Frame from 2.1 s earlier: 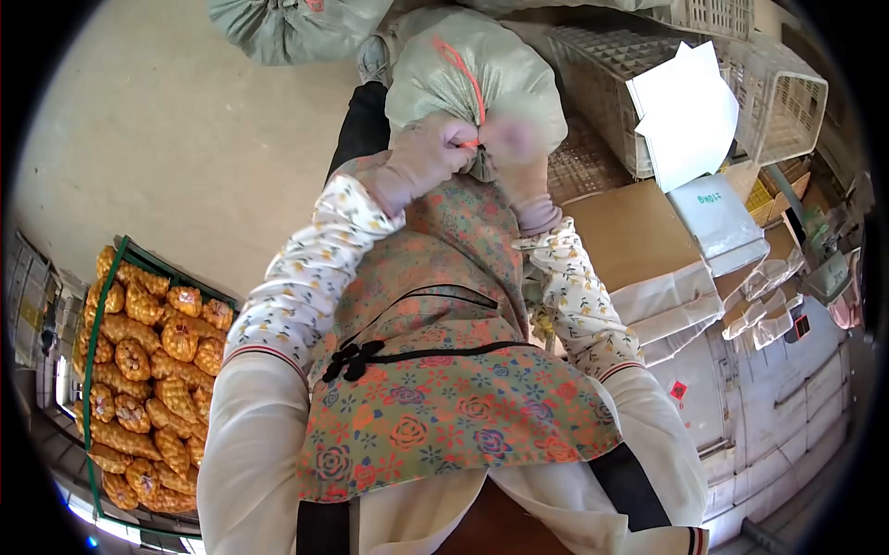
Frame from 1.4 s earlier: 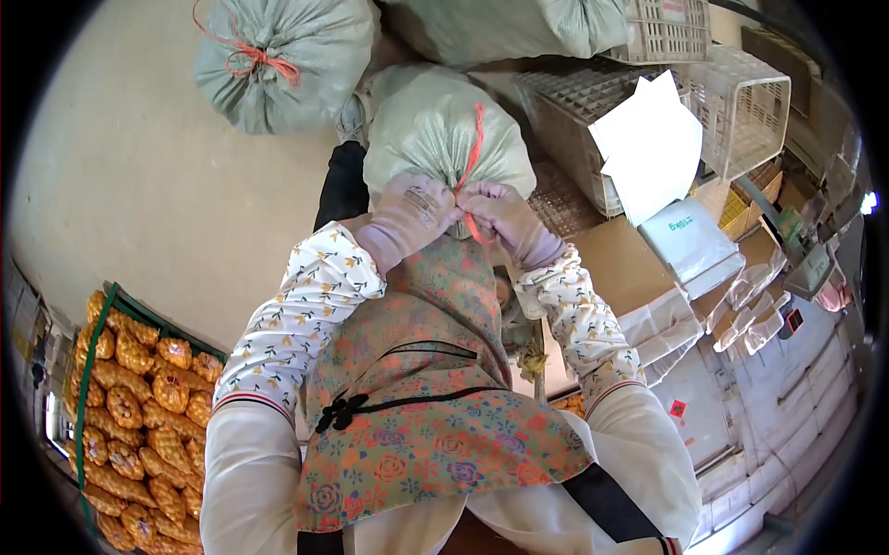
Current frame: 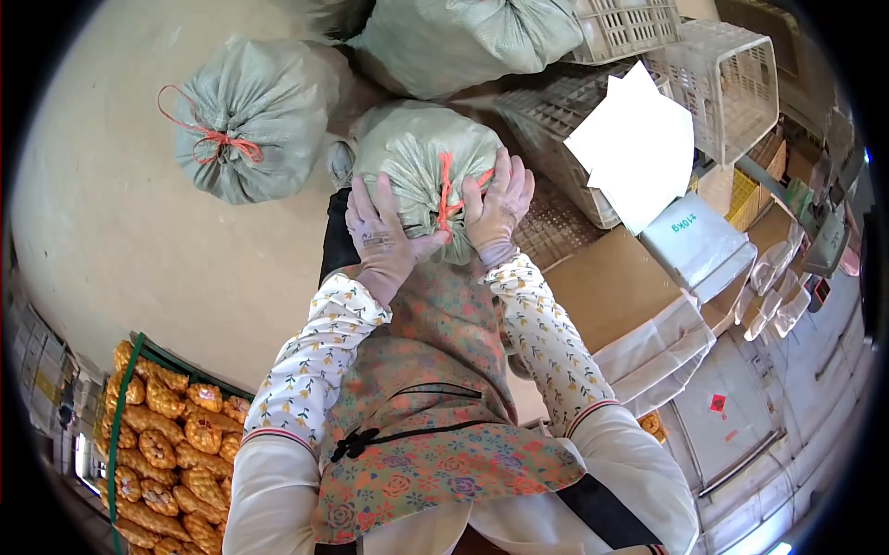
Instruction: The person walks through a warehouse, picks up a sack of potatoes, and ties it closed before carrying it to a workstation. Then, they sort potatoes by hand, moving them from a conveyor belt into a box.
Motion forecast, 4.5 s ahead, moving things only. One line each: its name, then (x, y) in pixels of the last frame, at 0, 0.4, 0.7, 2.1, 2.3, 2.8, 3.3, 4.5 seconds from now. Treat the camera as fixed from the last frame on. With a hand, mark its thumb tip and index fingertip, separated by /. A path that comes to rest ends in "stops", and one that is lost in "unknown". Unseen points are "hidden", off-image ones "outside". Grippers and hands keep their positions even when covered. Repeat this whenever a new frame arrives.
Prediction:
pale green woven sack: (428, 169) (438, 173) (434, 157) (450, 199) (450, 199) (450, 199) (450, 199) hidden
red plastic string: (446, 198) (479, 205) (459, 172) (455, 201) (455, 201) hidden hidden hidden
left hand: (444, 241)/(381, 179) (478, 244)/(409, 194) (462, 202)/(391, 156) (304, 288)/(295, 246) (324, 341)/(303, 325) (415, 475)/(416, 462) (451, 538)/(455, 535) (576, 477)/(576, 475)
right hand: (464, 184)/(505, 152) (491, 177)/(519, 142) (474, 144)/(508, 109) (423, 426)/(430, 414) (369, 436)/(362, 427) (316, 437)/(312, 434) (403, 477)/(402, 471) (530, 458)/(529, 456)

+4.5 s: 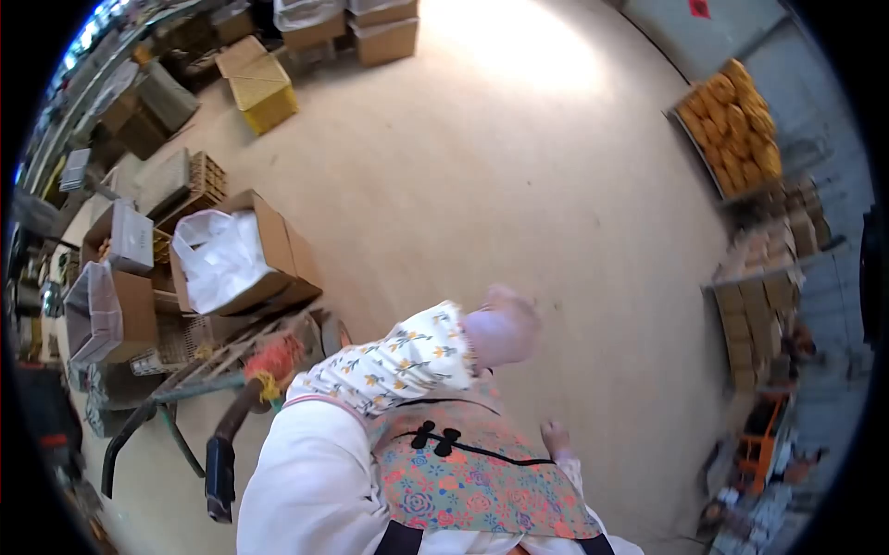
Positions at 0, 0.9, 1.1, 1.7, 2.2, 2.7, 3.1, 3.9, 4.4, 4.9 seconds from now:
left hand: (509, 355)/(509, 349) (301, 213)/(307, 223) (256, 135)/(262, 139) (203, 168)/(202, 174) (157, 65)/(160, 66) (161, 25)/(163, 25) (166, 13)/(166, 13) stops
right hand: (542, 428)/(544, 425) (380, 98)/(383, 104) (423, 116)/(433, 121) (232, 40)/(234, 43) (198, 41)/(201, 43) (165, 32)/(166, 34) (167, 17)/(167, 18) outside (203, 2)/outside outside

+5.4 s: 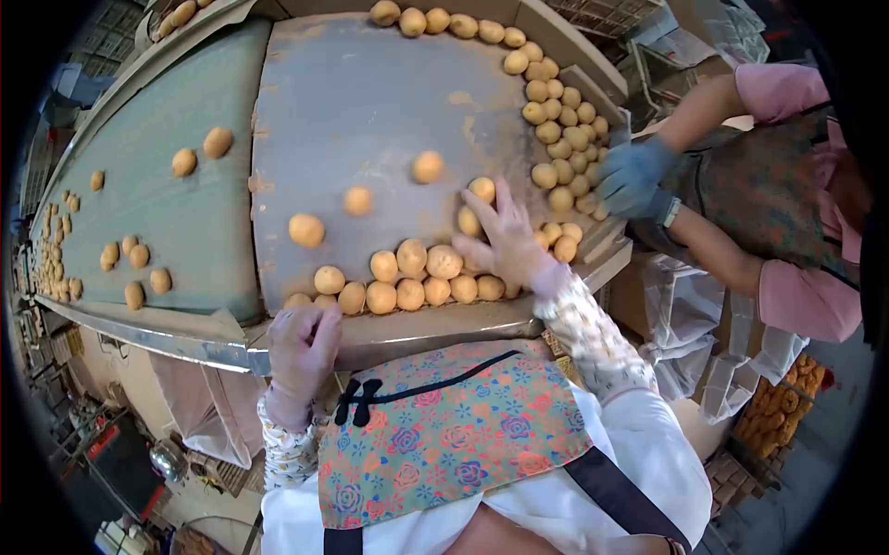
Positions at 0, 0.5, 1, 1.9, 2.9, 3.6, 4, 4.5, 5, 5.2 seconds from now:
large oval potato: hidden hidden hidden hidden hidden (469, 261) (469, 261) (458, 247) (444, 245) (416, 272)
left hand: (340, 315)/(330, 326) (319, 312)/(299, 273) (321, 308)/(301, 289) (333, 275)/(331, 263) (304, 274)/(302, 262) (374, 294)/(365, 293) (349, 282)/(337, 291) (350, 282)/(347, 275) (357, 293)/(349, 271) (381, 318)/(367, 259)
right hand: (469, 224)/(479, 178) (464, 289)/(469, 234) (429, 286)/(424, 236) (491, 273)/(493, 262) (445, 5)/outside (504, 259)/(510, 257) (483, 265)/(505, 216) (450, 277)/(474, 238) (447, 273)/(434, 218) (440, 286)/(397, 233)

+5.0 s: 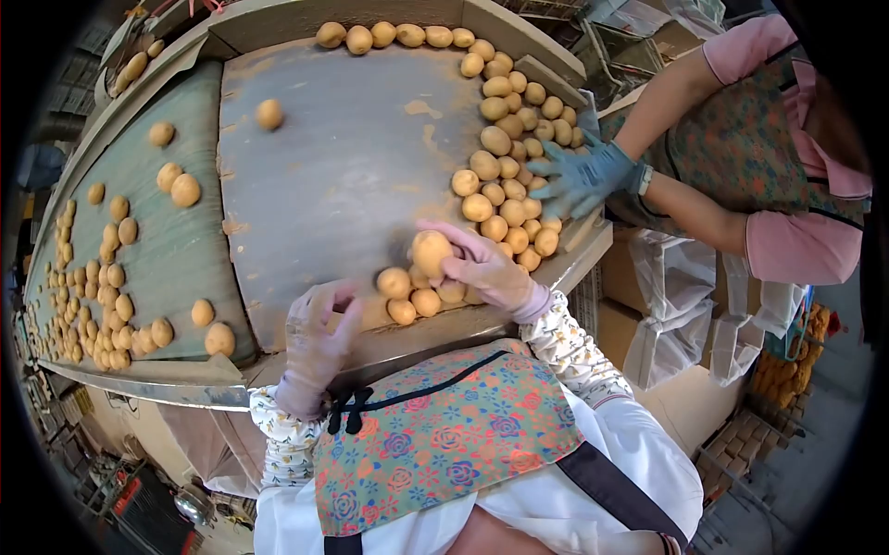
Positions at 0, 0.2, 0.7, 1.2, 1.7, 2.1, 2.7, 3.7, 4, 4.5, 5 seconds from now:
large oval potato: (432, 253) (411, 281) (339, 312) (309, 305) (365, 261) (277, 303) (247, 309) hidden hidden hidden hidden
left hand: (361, 307)/(351, 289) (386, 325)/(366, 275) (362, 318)/(357, 288) (259, 274)/(317, 267) (259, 293)/(311, 264) (243, 287)/(272, 265) (207, 416)/(210, 347) (229, 384)/(215, 369) (222, 393)/(204, 381) (296, 353)/(278, 331) (134, 335)/(117, 297)
right hand: (438, 277)/(419, 230) (432, 289)/(389, 249) (428, 262)/(440, 205) (412, 302)/(395, 257) (371, 247)/(336, 239) (334, 310)/(309, 245) (226, 321)/(213, 287) unknown

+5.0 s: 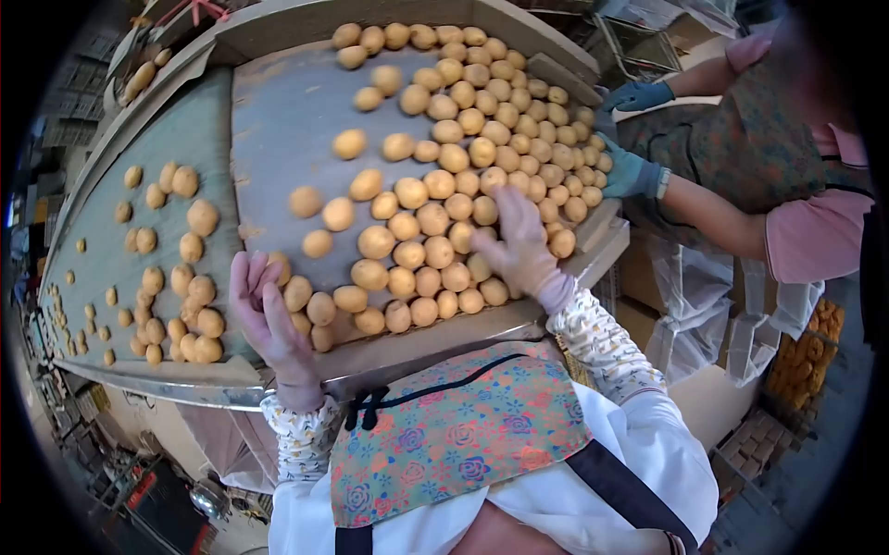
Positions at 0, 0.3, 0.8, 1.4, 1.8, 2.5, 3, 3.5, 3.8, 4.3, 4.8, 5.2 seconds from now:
blemished potato: hidden hidden (260, 299) (260, 299) (256, 292) (346, 293) (296, 284) (239, 479) hidden hidden hidden hidden
oval yellow potato: hidden hidden hidden hidden hidden hidden (366, 299) (350, 328) (324, 341) (362, 317) (249, 316) hidden
left hand: (265, 288)/(242, 256) (238, 301)/(219, 270) (247, 323)/(236, 303) (278, 317)/(253, 289) (265, 306)/(250, 273) (352, 314)/(316, 250) (323, 299)/(287, 265) (227, 481)/(240, 454) (255, 437)/(239, 431) (350, 324)/(338, 294) (251, 309)/(272, 267) (356, 325)/(355, 306)
right hand: (479, 236)/(499, 187) (439, 249)/(452, 192) (431, 264)/(429, 215) (389, 253)/(383, 206) (309, 308)/(287, 297) (375, 313)/(341, 274) (341, 300)/(325, 249) (349, 325)/(331, 309) (330, 368)/(310, 329) (359, 331)/(342, 290) (256, 336)/(216, 262) (208, 240)/(225, 198)

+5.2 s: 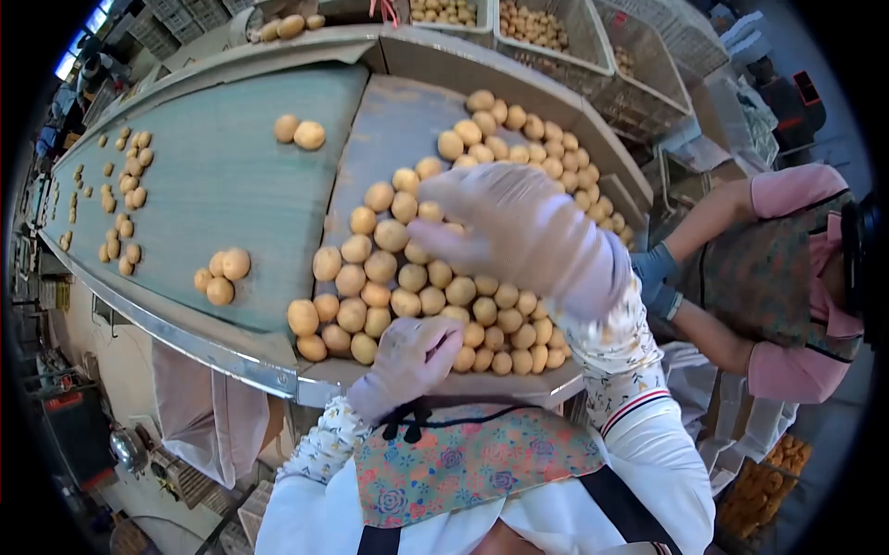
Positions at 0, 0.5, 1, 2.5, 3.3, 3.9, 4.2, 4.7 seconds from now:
left hand: (454, 346)/(459, 331) (476, 356)/(478, 340) (466, 381)/(473, 369) (559, 418)/(592, 390) (560, 420)/(589, 388) (571, 423)/(596, 395) (539, 449)/(543, 442) (484, 403)/(483, 400)
right hand: (426, 230)/(442, 205) (400, 429)/(390, 393) (460, 346)/(467, 291) (608, 377)/(610, 369) (607, 375)/(614, 370) (614, 390)/(631, 374) (541, 443)/(543, 441) (511, 452)/(526, 461)

